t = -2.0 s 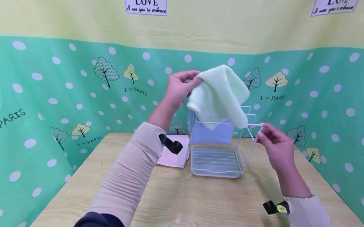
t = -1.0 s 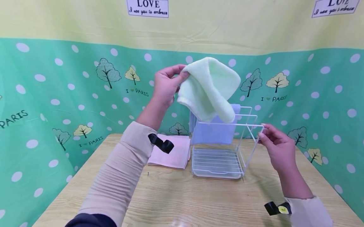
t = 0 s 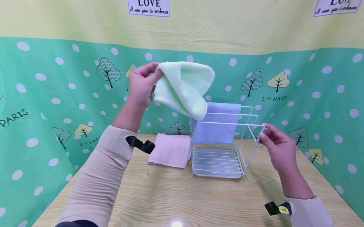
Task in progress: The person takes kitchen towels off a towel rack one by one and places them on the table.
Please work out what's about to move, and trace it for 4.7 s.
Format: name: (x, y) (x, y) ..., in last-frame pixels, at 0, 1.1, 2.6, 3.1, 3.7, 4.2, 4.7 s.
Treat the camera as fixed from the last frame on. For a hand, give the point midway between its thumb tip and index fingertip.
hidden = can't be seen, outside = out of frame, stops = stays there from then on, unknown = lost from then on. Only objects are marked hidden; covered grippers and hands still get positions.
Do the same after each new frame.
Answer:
light green towel: (184, 88) (161, 111) (141, 142) (134, 149) stops
left hand: (162, 65) (144, 90) (125, 128) (116, 142) (119, 143) (120, 141) unknown

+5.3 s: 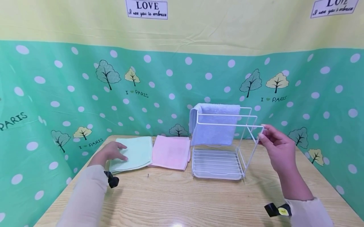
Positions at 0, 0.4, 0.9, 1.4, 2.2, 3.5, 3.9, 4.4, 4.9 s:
left hand: (123, 155) (125, 162) (127, 158) (137, 149) (146, 145) (160, 139) (164, 135) (170, 131) (177, 125)

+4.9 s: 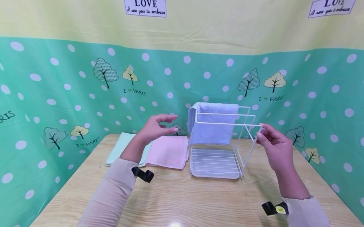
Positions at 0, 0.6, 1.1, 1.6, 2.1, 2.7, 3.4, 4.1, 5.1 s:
left hand: (175, 124) (179, 120) (185, 116) (189, 112) (197, 105) (203, 105) (208, 106) (213, 106) (215, 103)

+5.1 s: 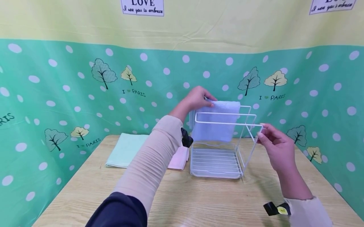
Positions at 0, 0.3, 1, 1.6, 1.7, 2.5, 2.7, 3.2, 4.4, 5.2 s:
light blue towel: (214, 121) (216, 115) (214, 109) (211, 102) (210, 101) (205, 96) (202, 92) (190, 91) (151, 108) (149, 120)
left hand: (214, 103) (214, 96) (206, 89) (198, 86) (196, 86) (187, 82) (182, 79) (169, 76) (136, 86) (131, 101)

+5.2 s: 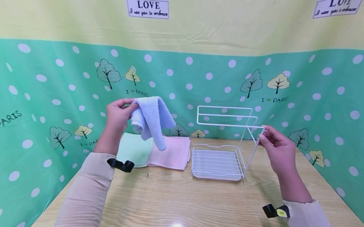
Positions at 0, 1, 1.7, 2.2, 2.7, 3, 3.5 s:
light blue towel: (152, 120) (157, 140) (172, 162) (173, 174) (155, 183) (150, 180) (147, 184)
left hand: (135, 101) (137, 124) (153, 144) (154, 160) (135, 172) (129, 171) (124, 182)

